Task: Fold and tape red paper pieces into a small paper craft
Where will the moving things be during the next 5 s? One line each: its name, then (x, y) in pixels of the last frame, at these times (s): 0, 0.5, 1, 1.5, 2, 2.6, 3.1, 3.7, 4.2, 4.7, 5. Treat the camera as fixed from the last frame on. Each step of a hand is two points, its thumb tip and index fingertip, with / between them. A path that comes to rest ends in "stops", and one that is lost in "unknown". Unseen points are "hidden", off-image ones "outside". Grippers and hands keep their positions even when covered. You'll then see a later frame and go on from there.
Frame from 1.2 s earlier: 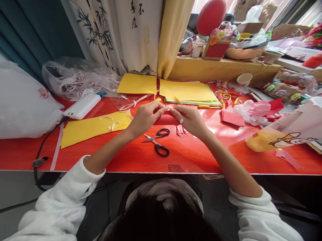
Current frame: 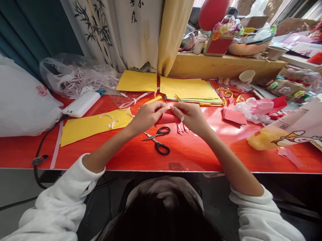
left hand: (169, 107)/(168, 115) (170, 109)/(164, 118) (169, 109)/(166, 118) (170, 109)/(163, 118) (169, 107)/(165, 116) (167, 108)/(166, 116) (167, 109)/(166, 114) (166, 109)/(165, 112) (167, 110)/(165, 112) (160, 114)/(165, 114) (163, 113)/(166, 114)
right hand: (171, 108)/(178, 117) (171, 109)/(176, 118) (171, 109)/(175, 117) (171, 109)/(172, 115) (170, 109)/(171, 113) (171, 110)/(170, 112) (171, 110)/(173, 114) (170, 110)/(170, 114) stops

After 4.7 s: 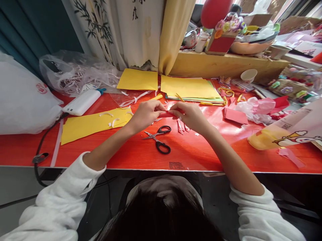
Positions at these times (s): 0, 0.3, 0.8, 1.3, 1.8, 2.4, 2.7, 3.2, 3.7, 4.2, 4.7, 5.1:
left hand: (161, 112)/(166, 113) (164, 111)/(167, 113) (165, 113)/(168, 116) (165, 114)/(166, 117) (165, 115)/(164, 118) (166, 116)/(163, 121) (166, 116)/(163, 122) (167, 118)/(163, 122) (166, 119)/(164, 122) (166, 118)/(165, 121) (166, 116)/(166, 116) (165, 112)/(164, 113)

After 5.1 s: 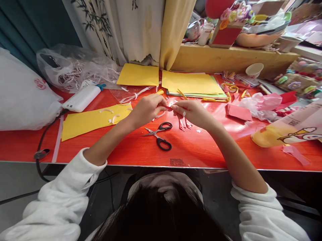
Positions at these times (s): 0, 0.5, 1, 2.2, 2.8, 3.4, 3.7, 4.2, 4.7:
red paper piece: (169, 108) (169, 106) (172, 106) (172, 106) (169, 99) stops
small white tape piece: (184, 114) (188, 110) (190, 108) (191, 112) (180, 116) (187, 112) (183, 110) (175, 106) (168, 103)
left hand: (166, 107)/(165, 108) (168, 107)/(170, 105) (169, 106)/(169, 108) (171, 107)/(172, 105) (169, 100)/(170, 93) (164, 95)/(170, 87) (179, 114)/(181, 113) (177, 112)/(175, 118) (169, 101)/(168, 104)
right hand: (172, 107)/(174, 116) (172, 108)/(172, 114) (173, 106)/(174, 116) (170, 113)/(175, 119) (173, 105)/(172, 112) (171, 108)/(173, 114) (175, 113)/(175, 120) (173, 113)/(175, 120) (172, 107)/(172, 113)

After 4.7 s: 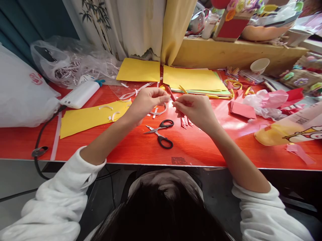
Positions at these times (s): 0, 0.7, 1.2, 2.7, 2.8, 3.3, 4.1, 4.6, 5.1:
left hand: (171, 97)/(171, 100) (172, 99)/(172, 101) (170, 98)/(171, 100) (171, 95)/(172, 99) (171, 94)/(172, 98) (171, 97)/(172, 95) (167, 98)/(171, 95) (168, 98)/(173, 98) (167, 94)/(169, 91)

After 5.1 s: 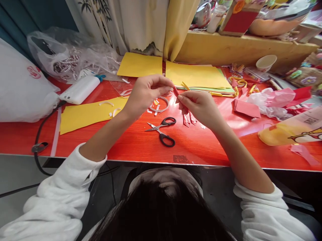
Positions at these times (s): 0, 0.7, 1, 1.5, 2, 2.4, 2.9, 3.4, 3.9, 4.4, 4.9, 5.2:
left hand: (171, 90)/(173, 86) (174, 92)/(179, 89) (173, 93)/(171, 87) (173, 94)/(167, 93) (172, 94)/(167, 91) (170, 95)/(167, 91) (170, 95)/(167, 92) (172, 94)/(170, 92) (174, 90)/(175, 96) (173, 95)/(175, 98) (172, 91)/(174, 98) (171, 94)/(171, 91)

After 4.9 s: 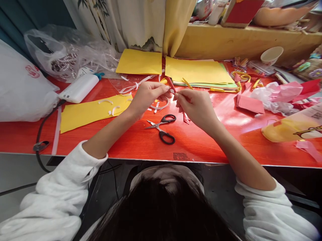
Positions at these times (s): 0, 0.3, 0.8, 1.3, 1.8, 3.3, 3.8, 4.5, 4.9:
left hand: (170, 87)/(173, 94) (170, 91)/(170, 87) (170, 93)/(169, 94) (172, 88)/(174, 92) (172, 90)/(172, 93) (171, 89)/(170, 93) (173, 88)/(176, 90) stops

